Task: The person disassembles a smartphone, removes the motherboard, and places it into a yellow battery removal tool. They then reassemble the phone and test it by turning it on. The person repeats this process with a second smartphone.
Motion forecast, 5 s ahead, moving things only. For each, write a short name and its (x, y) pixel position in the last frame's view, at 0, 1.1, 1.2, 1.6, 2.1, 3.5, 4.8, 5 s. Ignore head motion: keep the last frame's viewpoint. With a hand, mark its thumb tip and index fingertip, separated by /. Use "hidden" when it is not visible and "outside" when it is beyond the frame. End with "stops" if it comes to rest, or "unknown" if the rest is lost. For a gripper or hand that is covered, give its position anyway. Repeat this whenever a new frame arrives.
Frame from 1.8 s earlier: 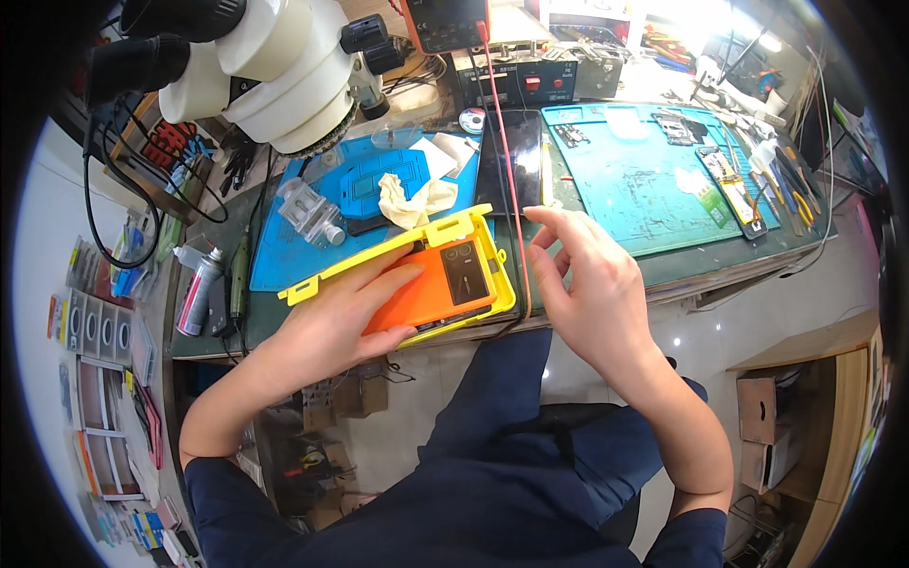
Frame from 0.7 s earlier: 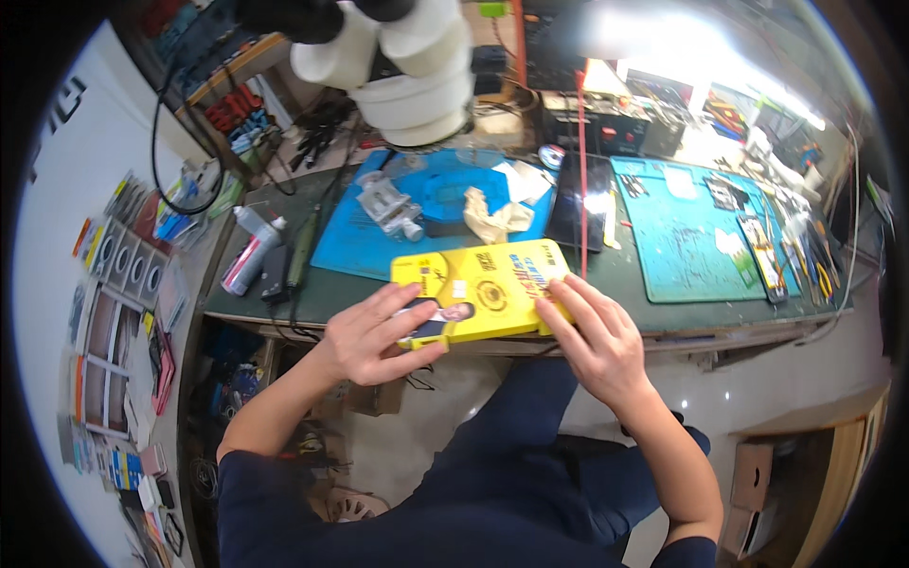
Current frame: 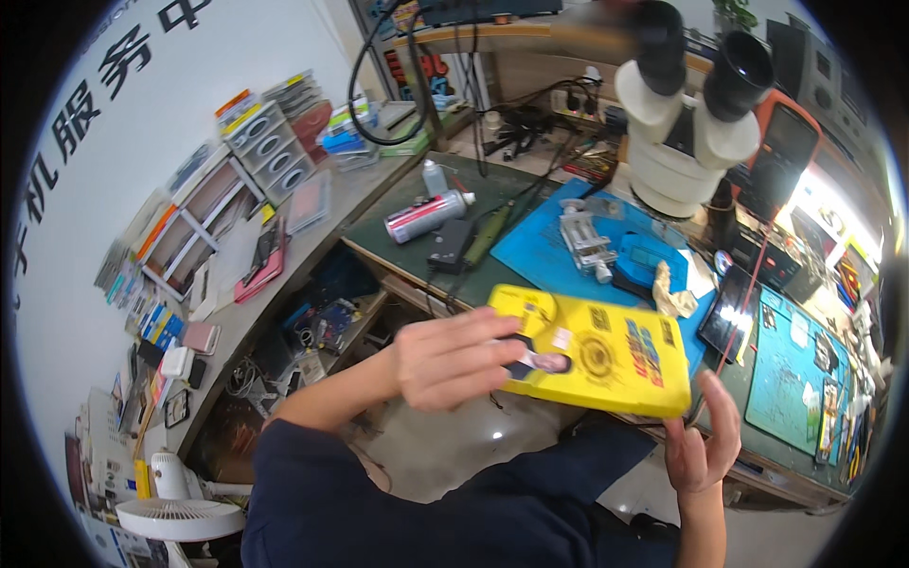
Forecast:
opened smartphone with yellow-edged battery: (827, 422) (827, 422) (827, 422) (827, 422) (826, 417) (822, 426) (809, 359) (804, 368)
small white squeeze bottle: (858, 403) (858, 403) (858, 403) (858, 403) (858, 403) (858, 403) (850, 407) (857, 350)
right hand: (665, 417)/(681, 416) (682, 539)/(706, 530) (704, 542)/(724, 535) (804, 455)/(835, 440) (808, 454)/(835, 422) (812, 462)/(832, 422) (849, 401)/(864, 394) (857, 351)/(867, 343)

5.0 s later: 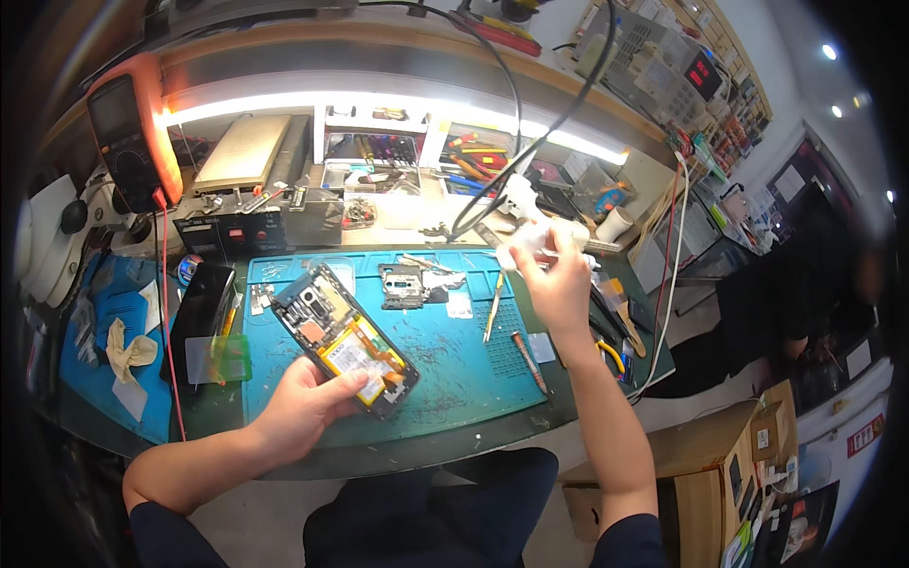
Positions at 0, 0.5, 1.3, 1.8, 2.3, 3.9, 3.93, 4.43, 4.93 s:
opened smartphone with yellow-edged battery: (345, 339) (343, 332) (340, 325) (346, 318) (346, 333) (371, 366) (369, 365) (389, 371) (391, 360)
small white squeeze bottle: (523, 244) (470, 191) (465, 197) stops
left hand: (364, 373)/(378, 352) (370, 367)/(381, 351) (348, 364)/(359, 327) (360, 365)/(346, 311) (366, 377)/(350, 324) (364, 379)/(375, 361) (361, 375)/(371, 357) (363, 391)/(383, 370) (377, 398)/(387, 352)
right hand: (515, 248)/(535, 229) (459, 198)/(489, 163) (377, 346)/(362, 335) (368, 351)/(359, 330) (366, 352)/(358, 340) (410, 381)/(420, 342) (421, 380)/(437, 336) (430, 412)/(427, 361) (417, 391)/(417, 356)

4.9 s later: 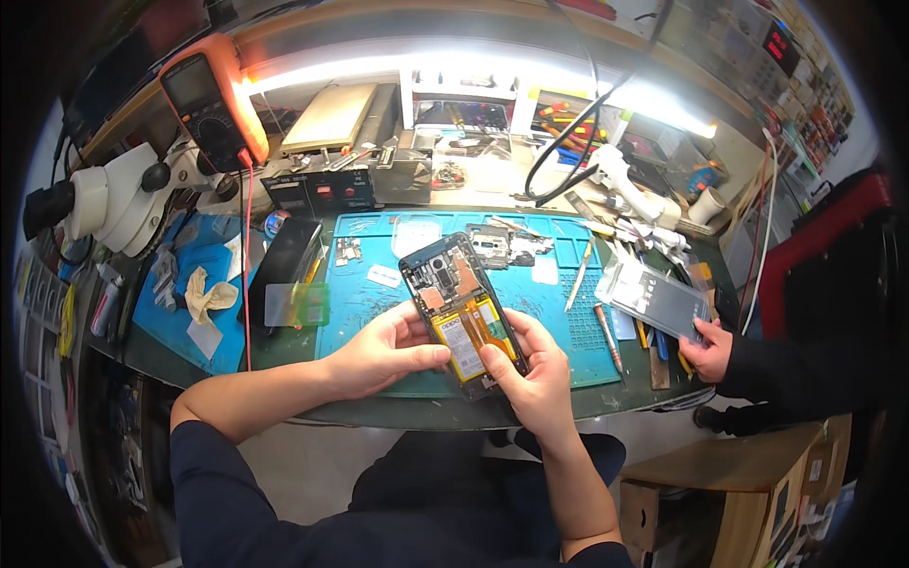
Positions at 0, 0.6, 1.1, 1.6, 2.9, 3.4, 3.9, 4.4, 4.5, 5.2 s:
opened smartphone with yellow-edged battery: (463, 315) (466, 316) (466, 317) (464, 320) (467, 325) (471, 326) (475, 325) (492, 324) (530, 290) (431, 300)
left hand: (444, 351)/(461, 308) (449, 351)/(467, 324) (446, 347)/(469, 318) (441, 330)/(469, 317) (437, 345)/(467, 331) (438, 349)/(471, 342) (440, 344)/(469, 334) (429, 317)/(455, 303) (406, 280)/(428, 259) (427, 320)/(440, 289)
right hand: (485, 349)/(491, 314) (488, 353)/(497, 314) (491, 351)/(507, 304) (492, 349)/(501, 324) (494, 353)/(506, 316) (495, 360)/(503, 308) (499, 357)/(508, 307) (520, 344)/(508, 317) (551, 328)/(553, 302) (443, 336)/(450, 304)

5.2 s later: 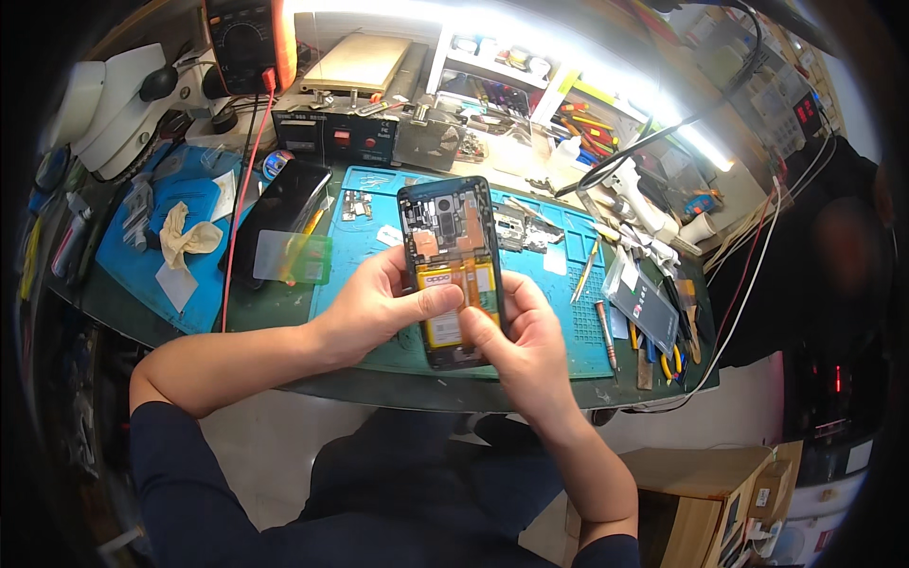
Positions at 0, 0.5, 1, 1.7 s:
opened smartphone with yellow-edged battery: (453, 273) (452, 278) (489, 276) (465, 307)
left hand: (451, 294)/(460, 263) (444, 292)/(460, 277) (408, 249)/(424, 216) (349, 148)/(375, 135)
right hand: (464, 313)/(469, 280) (502, 301)/(435, 295) (493, 337)/(545, 248) (481, 358)/(508, 259)

